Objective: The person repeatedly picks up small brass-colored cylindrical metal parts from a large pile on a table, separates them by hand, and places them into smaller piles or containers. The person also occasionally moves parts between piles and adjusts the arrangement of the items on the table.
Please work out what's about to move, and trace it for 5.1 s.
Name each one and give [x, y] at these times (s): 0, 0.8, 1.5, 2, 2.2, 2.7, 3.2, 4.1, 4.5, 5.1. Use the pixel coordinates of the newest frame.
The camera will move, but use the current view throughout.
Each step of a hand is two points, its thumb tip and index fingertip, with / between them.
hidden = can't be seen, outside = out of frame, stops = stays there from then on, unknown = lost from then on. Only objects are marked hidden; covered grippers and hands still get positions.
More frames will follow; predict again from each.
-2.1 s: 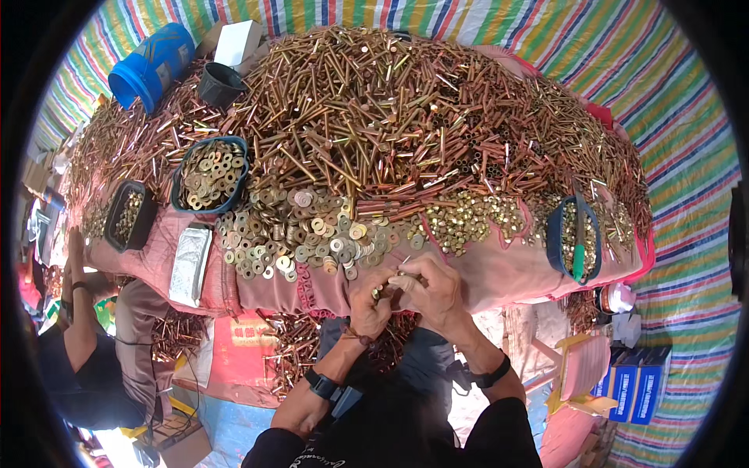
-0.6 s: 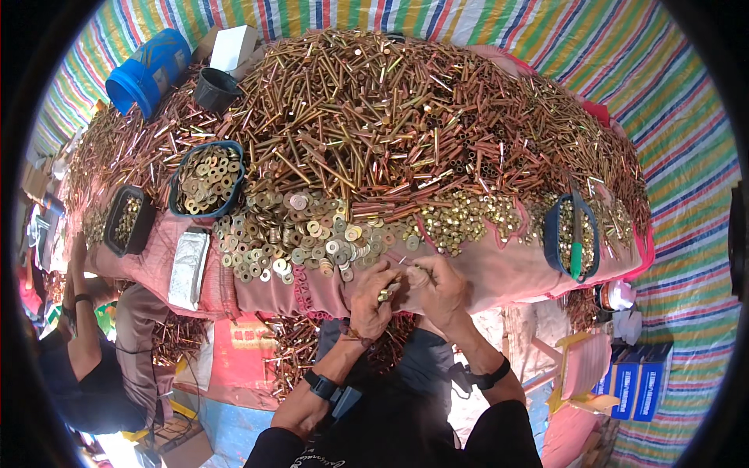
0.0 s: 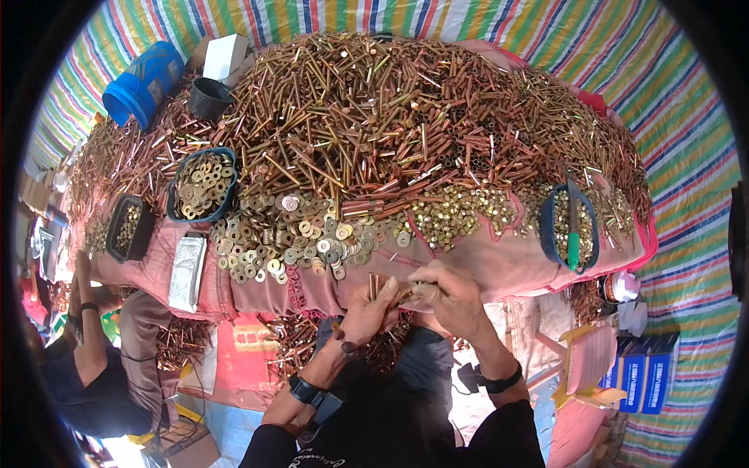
bunch of brass anchor bolts: [379, 288] [393, 314] [398, 332] [396, 333] [391, 326] [396, 341] [395, 330] [395, 339] [388, 333] [388, 353]
left hand: [390, 280]/[393, 302] [415, 313]/[406, 335] [408, 328]/[396, 328] [392, 325]/[390, 320] [395, 318]/[386, 321] [404, 333]/[396, 335] [395, 325]/[391, 321] [399, 332]/[391, 331] [402, 335]/[391, 352] [403, 352]/[395, 369]
right hand: [413, 288]/[414, 274] [443, 335]/[444, 319] [440, 342]/[454, 336] [432, 329]/[440, 338] [434, 345]/[447, 329] [435, 351]/[452, 345] [429, 342]/[442, 334] [428, 353]/[444, 346] [428, 350]/[437, 343] [423, 370]/[442, 361]

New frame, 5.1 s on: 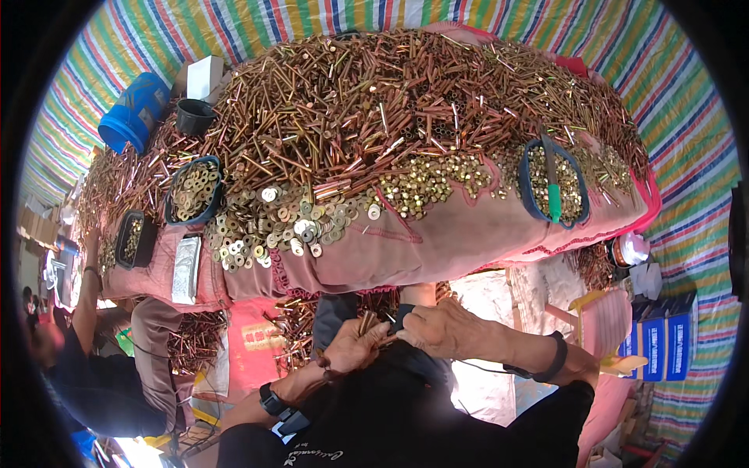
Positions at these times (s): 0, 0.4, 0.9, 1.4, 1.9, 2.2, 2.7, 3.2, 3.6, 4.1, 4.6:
bunch of brass anchor bolts: [369, 324] [368, 311] [365, 308] [364, 309] [361, 313] [358, 305] [361, 308] [359, 304] [358, 310] [351, 305] [351, 293]
left hand: [386, 324]/[381, 343] [362, 305]/[359, 297] [370, 303]/[365, 306] [364, 298]/[356, 298] [366, 308]/[359, 308] [361, 298]/[358, 294] [360, 299]/[356, 293] [367, 291]/[362, 306] [374, 307]/[363, 317] [340, 294]/[344, 287] [368, 290]/[367, 311]
right hand: [403, 338]/[421, 328] [398, 298]/[411, 322] [399, 318]/[412, 307] [391, 313]/[405, 316] [393, 327]/[411, 322] [390, 310]/[402, 317] [388, 313]/[396, 307] [392, 315]/[400, 299] [394, 328]/[409, 318] [381, 294]/[394, 322] [384, 302]/[391, 294]

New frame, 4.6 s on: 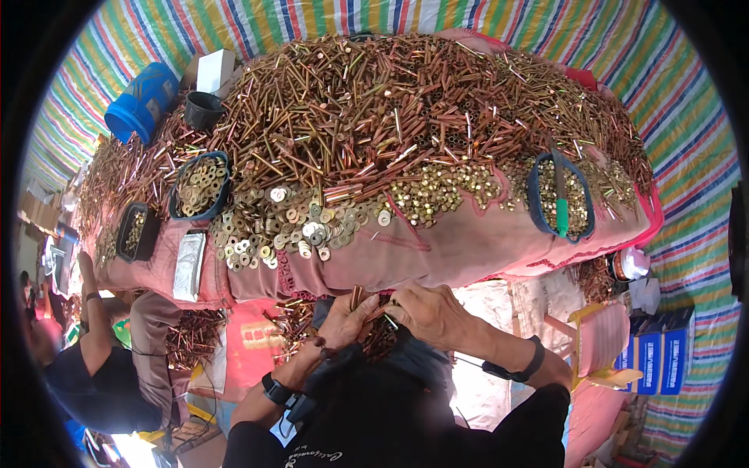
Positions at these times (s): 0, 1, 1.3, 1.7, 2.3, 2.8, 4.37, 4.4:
bunch of brass anchor bolts: [358, 298] [335, 236] [350, 259] [361, 261] [363, 259] [362, 263] stops
flat metal washer: hidden [387, 215] [388, 221] [368, 239] [366, 255] [368, 258] hidden hidden
copper-colored metal sleeve: hidden hidden hidden hidden [398, 185] [384, 209] [363, 252] [364, 253]
left hand: [375, 296]/[372, 317] [346, 228]/[354, 222] [362, 254]/[364, 242] [367, 263]/[372, 248] [364, 259]/[364, 235] [364, 261]/[371, 244] [364, 261]/[361, 239] [365, 262]/[361, 239]
right hand: [392, 309]/[399, 302] [386, 225]/[392, 219] [386, 223]/[391, 216] [362, 235]/[364, 235] [396, 192]/[401, 184] [384, 201]/[389, 199] [374, 231]/[376, 224] [374, 235]/[376, 228]

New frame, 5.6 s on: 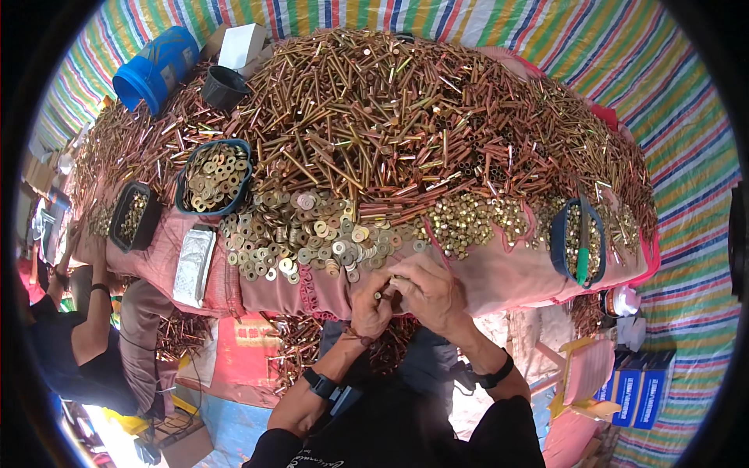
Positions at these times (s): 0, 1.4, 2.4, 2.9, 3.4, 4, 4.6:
left hand: [390, 285]/[394, 272] [387, 288]/[392, 275] [399, 293]/[403, 282] [391, 277]/[399, 272] [394, 279]/[399, 275] [387, 276]/[380, 253] [381, 275]/[382, 261]
right hand: [396, 282]/[396, 270] [383, 287]/[399, 274] [400, 280]/[407, 275] [376, 208]/[384, 199] [361, 199]/[375, 191] [398, 235]/[410, 235] [370, 204]/[380, 203]

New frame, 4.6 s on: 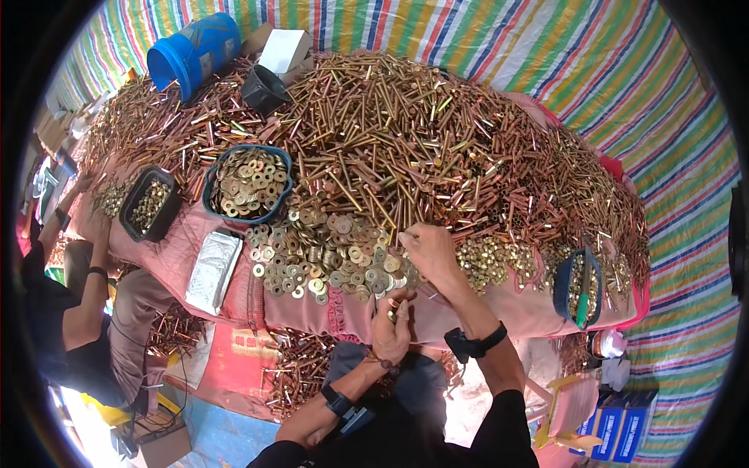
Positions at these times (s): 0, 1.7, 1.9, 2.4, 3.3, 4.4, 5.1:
bunch of brass anchor bolts: [392, 312] [405, 317] [405, 317] [406, 319] [394, 312] [408, 314] [402, 306]
handful of long brass bolts: hidden hidden hidden [376, 204] [452, 271] [421, 304] hidden
left hand: [405, 304]/[407, 291] [412, 312]/[415, 301] [413, 311]/[415, 301] [409, 314]/[414, 303] [409, 305]/[410, 295] [418, 318]/[416, 297] [421, 310]/[414, 303]
right hand: [401, 236]/[409, 236] [393, 229]/[376, 206] [389, 227]/[370, 210] [381, 217]/[369, 195] [452, 257]/[449, 261] [417, 308]/[424, 282] [439, 283]/[441, 276]

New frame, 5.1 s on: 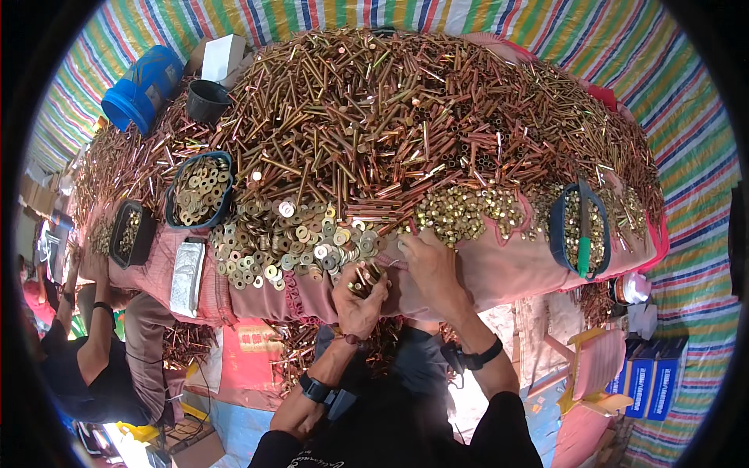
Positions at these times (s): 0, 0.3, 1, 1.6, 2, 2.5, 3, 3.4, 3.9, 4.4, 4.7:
flat metal washer: [403, 245] [404, 245] [389, 276] [387, 280] [388, 280] [389, 281] [390, 280] [390, 284] hidden hidden hidden
copper-colored metal sleeve: hidden hidden hidden hidden [402, 222] [388, 223] [414, 262] [401, 267] [387, 279] stops
left hand: [385, 281]/[377, 274] [391, 288]/[380, 277] [387, 290]/[378, 281] [386, 293]/[376, 283] [388, 291]/[376, 282] [390, 292]/[378, 280] [389, 295]/[378, 279] [390, 296]/[380, 281] [391, 287]/[381, 279] stops
right hand: [404, 248]/[405, 239] [404, 250]/[404, 239] [394, 269]/[391, 266] [397, 234]/[413, 214] [400, 231]/[413, 215] [391, 236]/[385, 227] [430, 260]/[427, 251] [400, 271]/[402, 241] [413, 254]/[410, 239] [422, 259]/[401, 237] [407, 255]/[403, 239]

